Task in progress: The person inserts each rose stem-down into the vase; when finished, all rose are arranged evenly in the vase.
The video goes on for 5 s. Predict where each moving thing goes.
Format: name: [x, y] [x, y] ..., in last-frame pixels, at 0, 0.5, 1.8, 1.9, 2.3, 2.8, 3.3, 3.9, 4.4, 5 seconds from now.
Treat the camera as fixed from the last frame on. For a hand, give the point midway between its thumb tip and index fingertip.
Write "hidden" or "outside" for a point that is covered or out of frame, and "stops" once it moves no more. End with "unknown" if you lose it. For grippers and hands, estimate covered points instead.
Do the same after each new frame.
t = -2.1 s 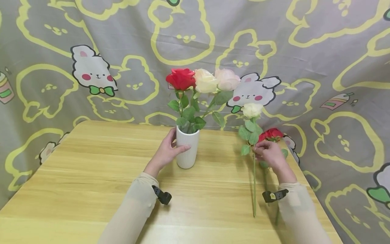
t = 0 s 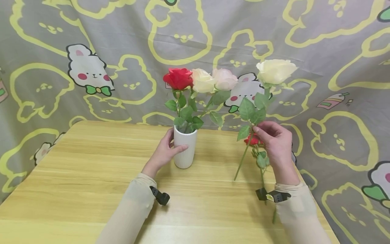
white rose: [263, 102] [273, 95] [325, 60] [322, 58] [291, 66] [254, 65] [234, 68] [216, 80] [217, 81] [211, 93]
right hand: [256, 128] [258, 125] [278, 83] [274, 83] [252, 88] [228, 91] [215, 93] [202, 111] [204, 108] [200, 118]

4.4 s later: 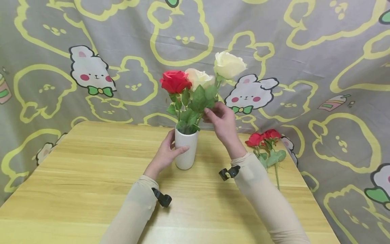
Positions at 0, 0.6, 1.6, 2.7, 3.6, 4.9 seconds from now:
white rose: [218, 83] [212, 94] stops
red rose with shorter stem: [258, 152] [258, 152] [258, 152] [258, 152] [261, 157] [253, 142]
right hand: [205, 110] [201, 119] [227, 125] [265, 153] [263, 163] [260, 151]

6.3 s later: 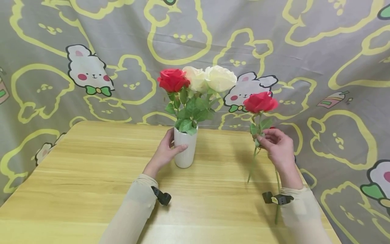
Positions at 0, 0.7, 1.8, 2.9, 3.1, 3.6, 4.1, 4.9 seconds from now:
red rose with shorter stem: [257, 125] [259, 115] [263, 95] [261, 74] [252, 78] [220, 90] [212, 94] [204, 97]
right hand: [261, 136] [258, 128] [254, 113] [241, 93] [234, 96] [214, 107] [204, 112] [199, 114]

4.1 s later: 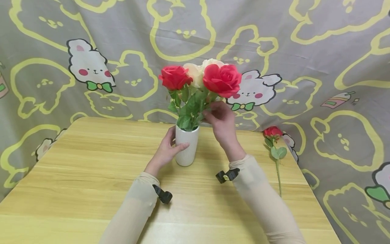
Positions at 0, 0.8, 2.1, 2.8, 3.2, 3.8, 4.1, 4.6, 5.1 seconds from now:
red rose with shorter stem: [215, 91] [206, 95] [219, 111] stops
right hand: [206, 110] [201, 112] [211, 117] [237, 126] [255, 134] [274, 147] [281, 154] [282, 165] [280, 168]

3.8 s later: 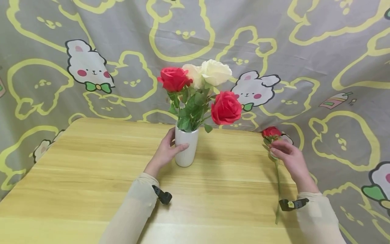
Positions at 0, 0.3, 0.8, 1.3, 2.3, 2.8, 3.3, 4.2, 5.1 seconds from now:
red rose with longer stem: [275, 159] [275, 159] [275, 159] [277, 159] [285, 157] [288, 148] [296, 132] [307, 116] [305, 102]
right hand: [273, 147] [280, 154] [281, 165] [279, 168] [281, 166] [281, 157] [279, 144] [275, 138] [270, 131]

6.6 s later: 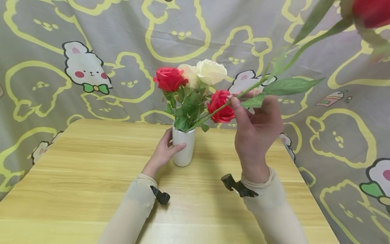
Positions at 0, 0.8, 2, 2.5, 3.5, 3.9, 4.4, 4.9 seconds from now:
red rose with longer stem: [280, 66] [285, 69] [245, 70] [221, 71] [191, 101] [203, 91] [201, 93] hidden
right hand: [240, 98] [245, 95] [219, 100] [202, 109] [194, 117] [197, 118] [198, 119] unknown

